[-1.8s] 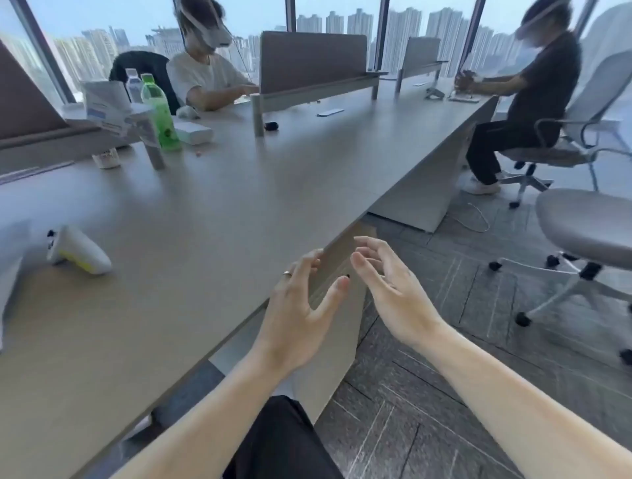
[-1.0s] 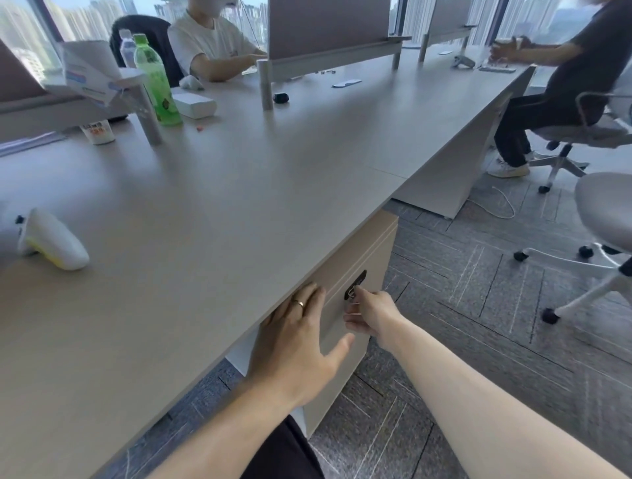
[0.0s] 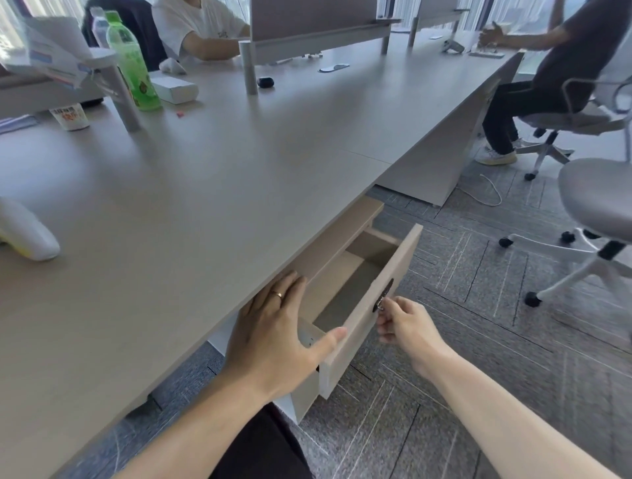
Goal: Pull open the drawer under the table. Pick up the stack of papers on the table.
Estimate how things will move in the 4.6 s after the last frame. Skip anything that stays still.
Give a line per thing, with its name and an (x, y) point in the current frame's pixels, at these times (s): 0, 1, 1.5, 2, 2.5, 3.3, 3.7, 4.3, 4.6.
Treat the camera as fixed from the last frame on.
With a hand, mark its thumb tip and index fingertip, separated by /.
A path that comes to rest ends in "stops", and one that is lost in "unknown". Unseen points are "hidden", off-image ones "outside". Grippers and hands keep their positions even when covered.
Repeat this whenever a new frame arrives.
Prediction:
light wooden drawer: (361, 294) (388, 326) (375, 341) stops
left hand: (344, 326)/(303, 266) (348, 325)/(305, 272) (328, 240)/(307, 169) outside unknown
right hand: (387, 301)/(379, 315) (449, 337)/(442, 352) (474, 222)/(464, 223) outside outside outside outside outside outside

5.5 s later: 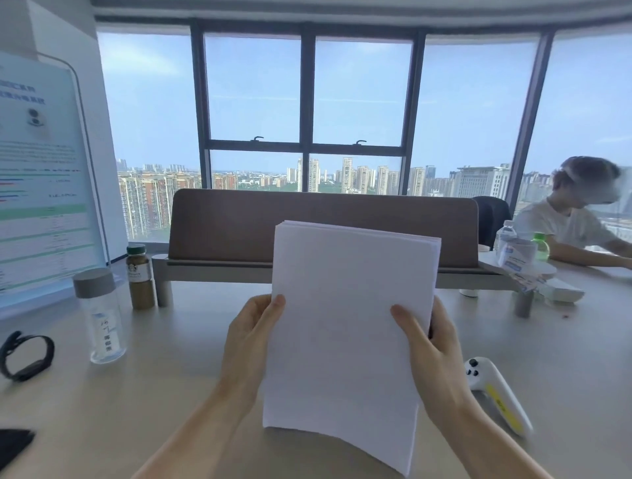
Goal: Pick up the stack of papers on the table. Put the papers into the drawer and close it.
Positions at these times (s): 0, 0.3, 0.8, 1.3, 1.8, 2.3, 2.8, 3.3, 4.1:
stack of white papers: (348, 336) (349, 329) (346, 326) (502, 308) outside hidden outside outside outside
left hand: (286, 299)/(294, 302) (299, 316)/(298, 302) (286, 350)/(288, 356) (439, 346)/(437, 361) outside unknown
right hand: (395, 310)/(391, 298) (404, 319)/(404, 306) (405, 361)/(394, 344) (624, 393)/(626, 390) unknown

